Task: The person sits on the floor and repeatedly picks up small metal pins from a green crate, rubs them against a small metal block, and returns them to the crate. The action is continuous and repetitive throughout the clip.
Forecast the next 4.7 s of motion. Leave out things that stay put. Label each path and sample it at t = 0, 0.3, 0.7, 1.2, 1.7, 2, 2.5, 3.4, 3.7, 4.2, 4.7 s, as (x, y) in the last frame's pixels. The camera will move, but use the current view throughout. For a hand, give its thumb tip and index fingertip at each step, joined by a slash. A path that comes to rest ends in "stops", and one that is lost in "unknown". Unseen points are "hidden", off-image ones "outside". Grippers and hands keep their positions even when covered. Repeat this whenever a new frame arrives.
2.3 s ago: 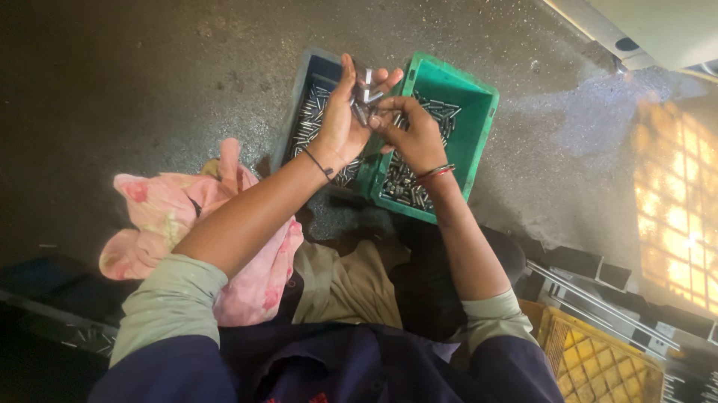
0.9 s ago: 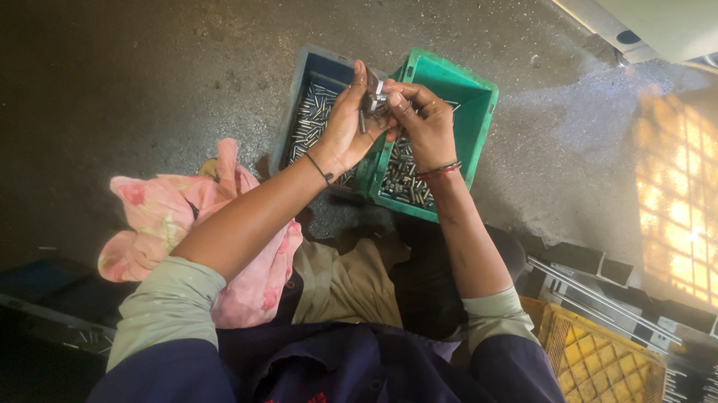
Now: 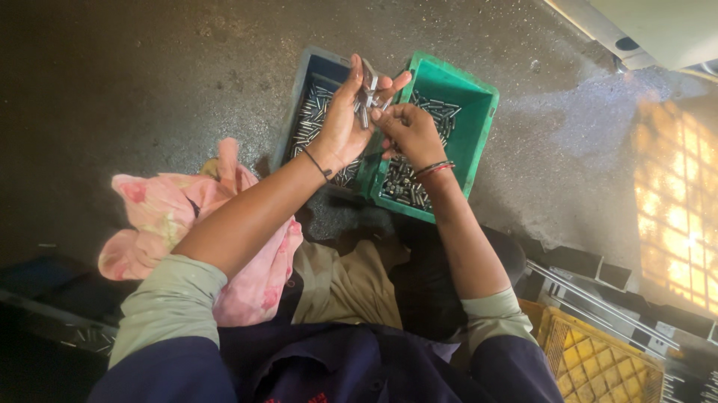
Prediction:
small slotted metal block: (369, 84) (372, 83) (382, 90) (368, 87) (380, 99) (374, 90) (369, 84) (377, 88) (374, 84) (375, 90) (380, 93)
small bunch of metal pins: (365, 113) (366, 114) (371, 121) (362, 110) (368, 118) (369, 118) (402, 124) (402, 126) (404, 126) (408, 127) (401, 133)
left hand: (348, 61)/(379, 85) (350, 64)/(385, 85) (364, 69)/(387, 91) (344, 63)/(381, 79) (362, 72)/(402, 85) (357, 65)/(398, 82) (351, 61)/(384, 79) (358, 65)/(396, 84) (353, 66)/(389, 76) (357, 62)/(385, 87) (366, 68)/(388, 94)
right hand: (376, 115)/(381, 121) (392, 108)/(387, 98) (393, 104)/(389, 91) (398, 105)/(383, 108) (380, 111)/(379, 107) (395, 101)/(389, 94) (422, 88)/(397, 101) (404, 91)/(392, 93) (371, 112)/(381, 109) (411, 97)/(396, 95) (393, 102)/(391, 92)

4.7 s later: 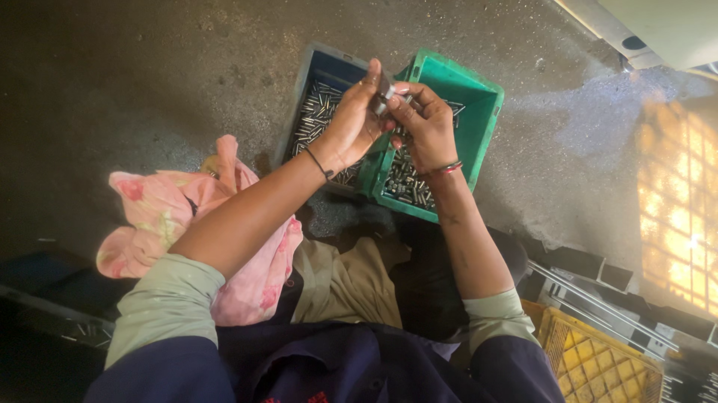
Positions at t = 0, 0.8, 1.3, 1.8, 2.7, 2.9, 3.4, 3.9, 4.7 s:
small slotted metal block: (384, 92) (383, 84) (381, 86) (385, 87) (367, 51) (370, 52) (373, 56) stops
left hand: (369, 67)/(391, 93) (365, 57)/(399, 74) (365, 62)/(384, 79) (368, 63)/(390, 82) (357, 50)/(366, 59) (361, 52)/(370, 59) (365, 56)/(371, 63) stops
right hand: (396, 101)/(395, 91) (386, 106)/(385, 100) (395, 105)/(399, 94) (401, 104)/(404, 97) (420, 110)/(426, 103) (400, 121)/(415, 98) (388, 153)/(398, 133) (386, 167)/(398, 140) (461, 100)/(449, 100)

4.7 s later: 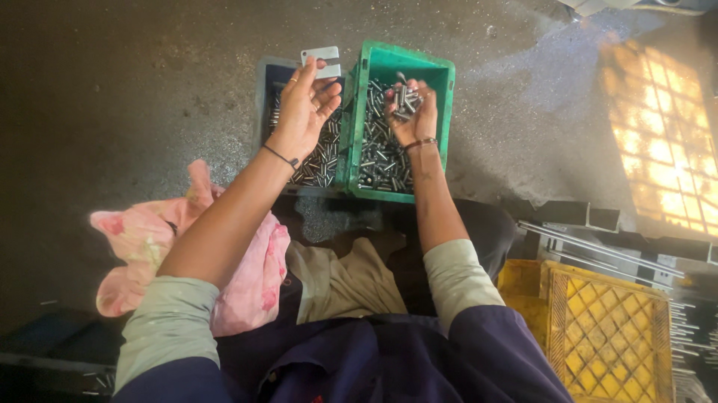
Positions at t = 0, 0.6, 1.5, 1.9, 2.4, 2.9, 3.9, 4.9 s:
small slotted metal block: (321, 63) (318, 69) (347, 83) (349, 82) (334, 75) (338, 84) (327, 78) (327, 79)
handful of metal pins: (406, 101) (339, 99) (334, 120) (336, 120) (328, 113) (329, 116) (323, 113) (322, 113)
left hand: (309, 63)/(321, 68) (302, 82)/(320, 74) (329, 70)/(348, 80) (333, 75)/(353, 86) (313, 68)/(327, 78) (322, 75)/(342, 87) (305, 62)/(327, 81) (305, 63)/(328, 81)
right hand: (418, 84)/(407, 86) (370, 74)/(355, 73) (368, 80)/(359, 71) (367, 80)/(357, 79) (334, 122)/(336, 106) (371, 79)/(356, 83) (388, 68)/(374, 82) (368, 82)/(359, 82)

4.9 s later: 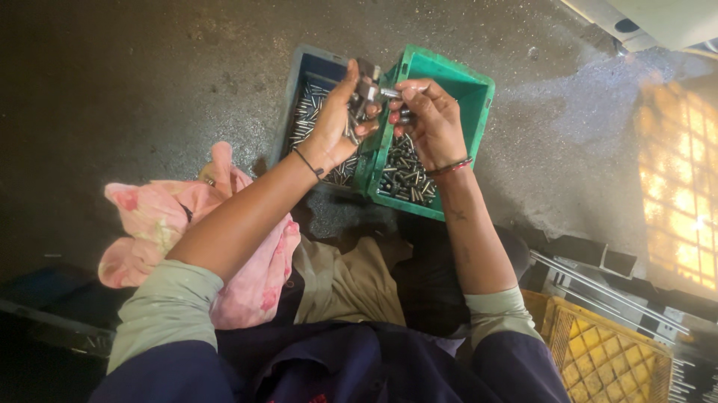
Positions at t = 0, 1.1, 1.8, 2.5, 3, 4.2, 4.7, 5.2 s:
small slotted metal block: (368, 82) (373, 88) (371, 90) (367, 90) (373, 89) (347, 85) (336, 74) (360, 88)
handful of metal pins: (357, 115) (359, 118) (359, 120) (358, 118) (363, 117) (349, 114) (344, 107) (359, 117)
left hand: (348, 61)/(368, 83) (354, 65)/(370, 85) (354, 70)/(373, 90) (350, 66)/(376, 91) (357, 71)/(396, 90) (326, 60)/(345, 82) (312, 56)/(338, 74) (343, 71)/(375, 92)
right hand: (411, 91)/(402, 89) (378, 112)/(377, 107) (393, 96)/(390, 89) (415, 87)/(400, 101) (382, 114)/(381, 113) (391, 102)/(374, 110) (353, 133)/(359, 115) (386, 100)/(376, 90)

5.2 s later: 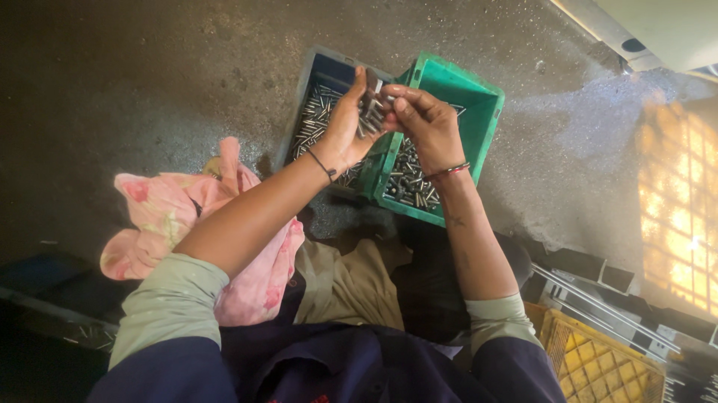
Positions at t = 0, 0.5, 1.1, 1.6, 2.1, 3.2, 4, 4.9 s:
left hand: (357, 70)/(387, 93) (363, 74)/(395, 93) (364, 68)/(412, 81) (360, 71)/(406, 83) (359, 71)/(400, 88) (359, 71)/(407, 84) (359, 68)/(405, 79) (350, 67)/(396, 73)
right hand: (400, 101)/(390, 90) (393, 109)/(392, 99) (395, 108)/(398, 98) (406, 103)/(396, 96) (408, 97)/(394, 98) (392, 107)/(386, 99) (392, 109)/(390, 105) (380, 122)/(384, 123)

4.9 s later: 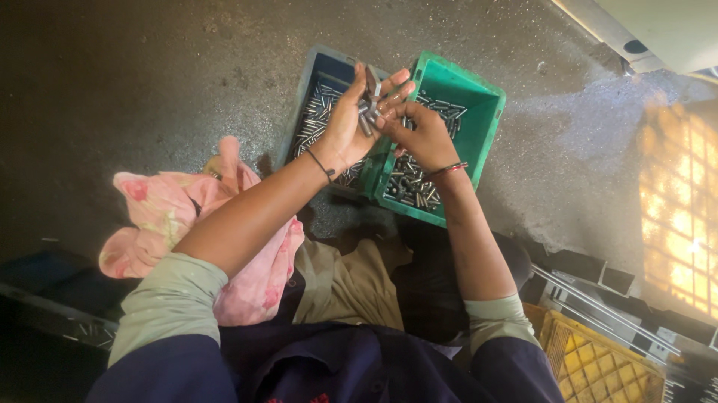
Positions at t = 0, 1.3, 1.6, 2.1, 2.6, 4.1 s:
left hand: (351, 65)/(397, 72) (358, 70)/(407, 84) (360, 69)/(408, 84) (349, 60)/(396, 73) (357, 64)/(405, 80) (355, 56)/(386, 66)
right hand: (381, 121)/(385, 122) (391, 112)/(387, 105) (394, 103)/(394, 95) (386, 116)/(387, 113) (391, 110)/(392, 98) (381, 115)/(383, 99)

